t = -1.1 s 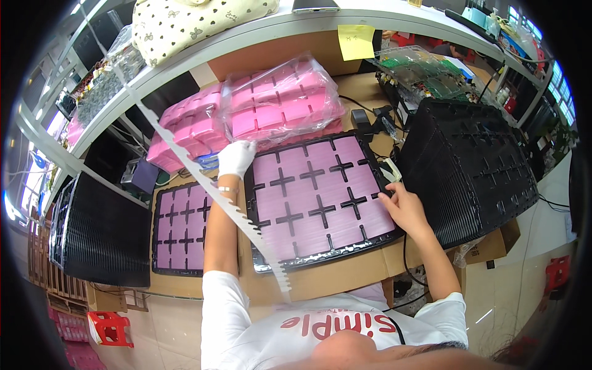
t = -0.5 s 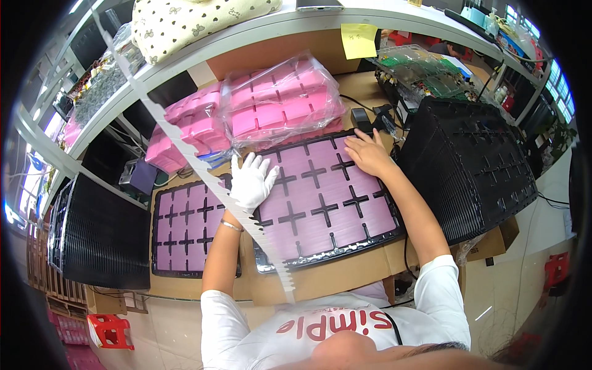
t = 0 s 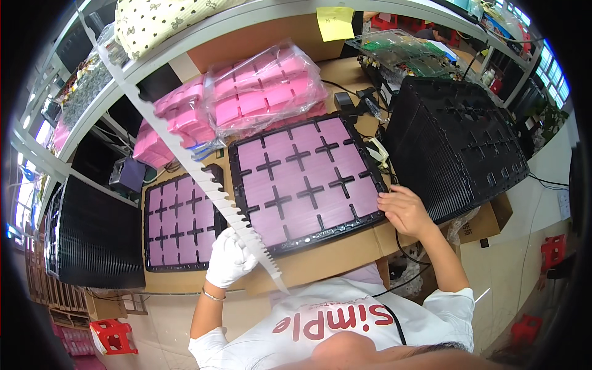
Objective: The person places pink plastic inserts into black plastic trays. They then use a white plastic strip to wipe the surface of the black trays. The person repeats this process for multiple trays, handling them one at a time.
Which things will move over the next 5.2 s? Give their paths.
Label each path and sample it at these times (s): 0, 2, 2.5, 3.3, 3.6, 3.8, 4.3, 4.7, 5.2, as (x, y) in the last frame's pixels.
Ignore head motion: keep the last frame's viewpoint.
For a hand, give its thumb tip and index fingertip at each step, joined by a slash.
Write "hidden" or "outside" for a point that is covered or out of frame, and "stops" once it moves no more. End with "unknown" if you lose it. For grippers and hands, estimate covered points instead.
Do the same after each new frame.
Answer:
white notched strip of adhesive tabs: (208, 185) (208, 185) (232, 188) (194, 175) (180, 177) (189, 172) (195, 156) (157, 202) (161, 181)
black plastic tray: (306, 182) (184, 221) stops
pink slotted insert sheet: (306, 180) (179, 219) stops
small white adhesive tab: hidden hidden hidden hidden hidden (267, 216) (251, 152) stops
left hand: (259, 251)/(265, 240) (232, 245)/(223, 224) (261, 237)/(263, 233) (249, 218)/(254, 203) (260, 216)/(259, 211) (257, 214)/(257, 214) (231, 211)/(234, 205) (230, 213)/(237, 214) (230, 213)/(236, 211)
right hand: (381, 215)/(374, 204) (389, 200)/(372, 182) (302, 236)/(294, 222) (282, 227)/(280, 219) (277, 223)/(276, 216) (276, 219)/(273, 215) (250, 151)/(251, 149) stops

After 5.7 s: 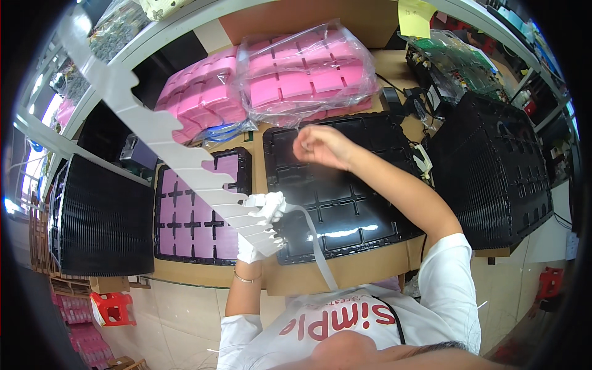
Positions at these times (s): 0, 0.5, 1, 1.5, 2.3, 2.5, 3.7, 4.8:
white notched strip of adhesive tabs: (190, 166) (238, 148) (207, 180) (197, 200) (209, 164) (229, 165) (260, 179) (286, 161)
small white adhesive tab: hidden (323, 203) (380, 127) (379, 126) hidden hidden hidden hidden
small white adhesive tab: hidden hidden hidden hidden hidden (313, 233) (299, 237) hidden
left hand: (274, 197)/(278, 201) (295, 193)/(304, 192) (294, 193)/(295, 189) (301, 192)/(299, 193) (306, 213)/(301, 214) (306, 225)/(301, 225) (259, 257)/(259, 251) (340, 236)/(334, 236)
right hand: (304, 139)/(300, 141) (328, 205)/(331, 200) (379, 124)/(382, 123) (380, 124)/(384, 122) (359, 166)/(351, 170) (318, 232)/(318, 230) (300, 235)/(303, 229) (351, 250)/(353, 247)

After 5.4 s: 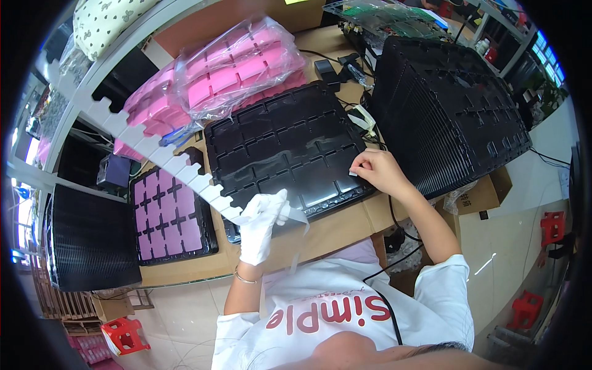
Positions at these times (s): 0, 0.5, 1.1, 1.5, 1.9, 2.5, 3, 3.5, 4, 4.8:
white notched strip of adhesive tabs: (166, 159) (170, 163) (166, 152) (146, 175) (184, 149) stops
pink slotted insert sheet: hidden hidden hidden hidden hidden (230, 58) (222, 65) (237, 74) (263, 114) (283, 158)
clear plastic bag of pink sheets: (240, 70) (240, 70) (240, 70) (240, 70) (240, 70) (233, 59) (227, 59) (232, 64) stops
small white adhesive tab: (352, 173) (353, 173) (352, 181) (436, 239) hidden hidden hidden hidden hidden hidden
left hand: (282, 197)/(280, 203) (281, 198)/(278, 205) (281, 197)/(278, 205) (270, 249)/(267, 250) (235, 281)/(226, 247) (242, 111)/(240, 108) (263, 95)/(258, 82) (190, 115)/(221, 109) (225, 171)/(222, 164) (235, 208)/(224, 202)
right hand: (354, 169)/(357, 167) (355, 169)/(359, 166) (354, 176)/(359, 174) (438, 238)/(442, 238) (479, 254)/(480, 254) (253, 77)/(252, 71) (237, 48)/(241, 45) (284, 55)/(287, 58) (336, 123)/(338, 112) (356, 161)/(359, 149)

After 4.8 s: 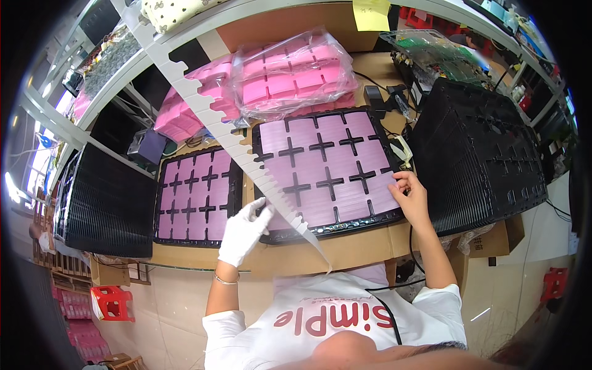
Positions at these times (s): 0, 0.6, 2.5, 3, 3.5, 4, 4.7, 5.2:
white notched strip of adhesive tabs: (236, 150) (236, 150) (236, 150) (236, 150) (236, 150) (236, 150) (258, 142) (214, 145)
black plastic tray: (328, 174) (328, 174) (326, 175) (316, 168) (196, 189) (193, 198) stops
pink slotted insert sheet: (327, 171) (327, 170) (326, 172) (320, 163) (192, 188) (190, 197) stops
left hand: (271, 208)/(259, 201) (277, 121)/(278, 115) (256, 218)/(256, 211) (266, 202)/(258, 199) (146, 220)/(142, 218) (246, 227)/(242, 208) (287, 193)/(281, 189) (287, 210)/(281, 209)
right hand: (390, 187)/(394, 177) (391, 172)/(397, 167) (400, 198)/(400, 174) (404, 193)/(408, 165) (432, 189)/(432, 167) (407, 193)/(407, 166) (303, 222)/(302, 210) (299, 225)/(300, 222)

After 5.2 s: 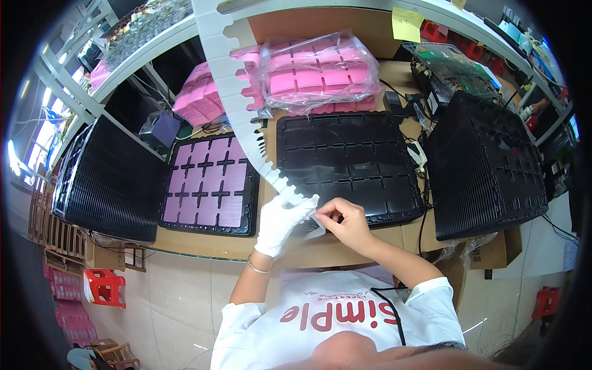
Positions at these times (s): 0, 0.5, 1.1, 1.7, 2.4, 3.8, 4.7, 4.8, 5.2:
white notched strip of adhesive tabs: (244, 128) (241, 108) (234, 106) (234, 107) (242, 108) (242, 114) (276, 106) (267, 103) (241, 106)
small white adhesive tab: (314, 216) (298, 133) (296, 136) (293, 138) (318, 138) (301, 131) hidden hidden hidden
small white adhesive tab: hidden hidden hidden hidden hidden hidden (318, 177) (321, 180) (365, 132)
left hand: (310, 200)/(304, 199) (285, 180)/(285, 184) (284, 182)/(280, 186) (279, 181)/(275, 181) (283, 170)/(280, 174) (273, 181)/(273, 177) (308, 167)/(309, 164) (315, 168)/(315, 167) (309, 167)/(308, 170)
right hand: (320, 217)/(321, 214) (300, 132)/(301, 131) (297, 131)/(301, 129) (296, 132)/(297, 131) (319, 136)/(317, 135) (302, 128)/(304, 126) (321, 178)/(323, 173) (327, 180)/(329, 175) (369, 134)/(371, 133)

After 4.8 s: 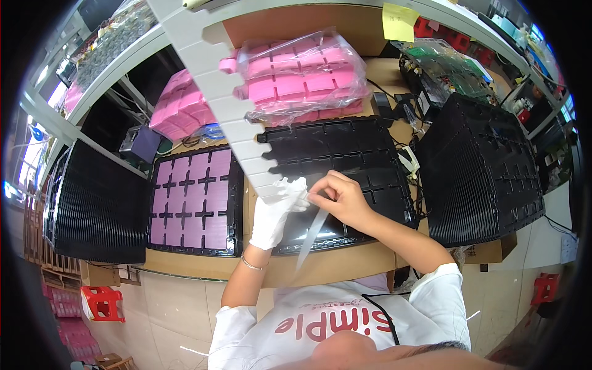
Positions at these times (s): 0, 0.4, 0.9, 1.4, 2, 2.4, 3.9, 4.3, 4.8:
white notched strip of adhesive tabs: (239, 129) (205, 135) (196, 129) (198, 129) (205, 135) (239, 145) (223, 180) (224, 179) (264, 155)
small white adhesive tab: (307, 198) (352, 140) (369, 131) (370, 131) (381, 134) hidden hidden hidden hidden
small white adhesive tab: hidden hidden hidden hidden hidden (304, 229) (289, 229) (289, 235) hidden
left hand: (300, 187)/(300, 184) (294, 185)/(293, 187) (292, 189)/(293, 192) (291, 190)/(293, 193) (294, 196)/(292, 198) (294, 217)/(294, 216) (266, 273)/(262, 263) (265, 264)/(260, 258) (299, 234)/(296, 224)
right hand: (314, 198)/(315, 192) (357, 143)/(359, 142) (368, 131)/(373, 127) (371, 130)/(375, 127) (381, 130)/(377, 129) (308, 229)/(311, 226) (289, 224)/(292, 219) (292, 233)/(296, 229) (306, 241)/(306, 240)

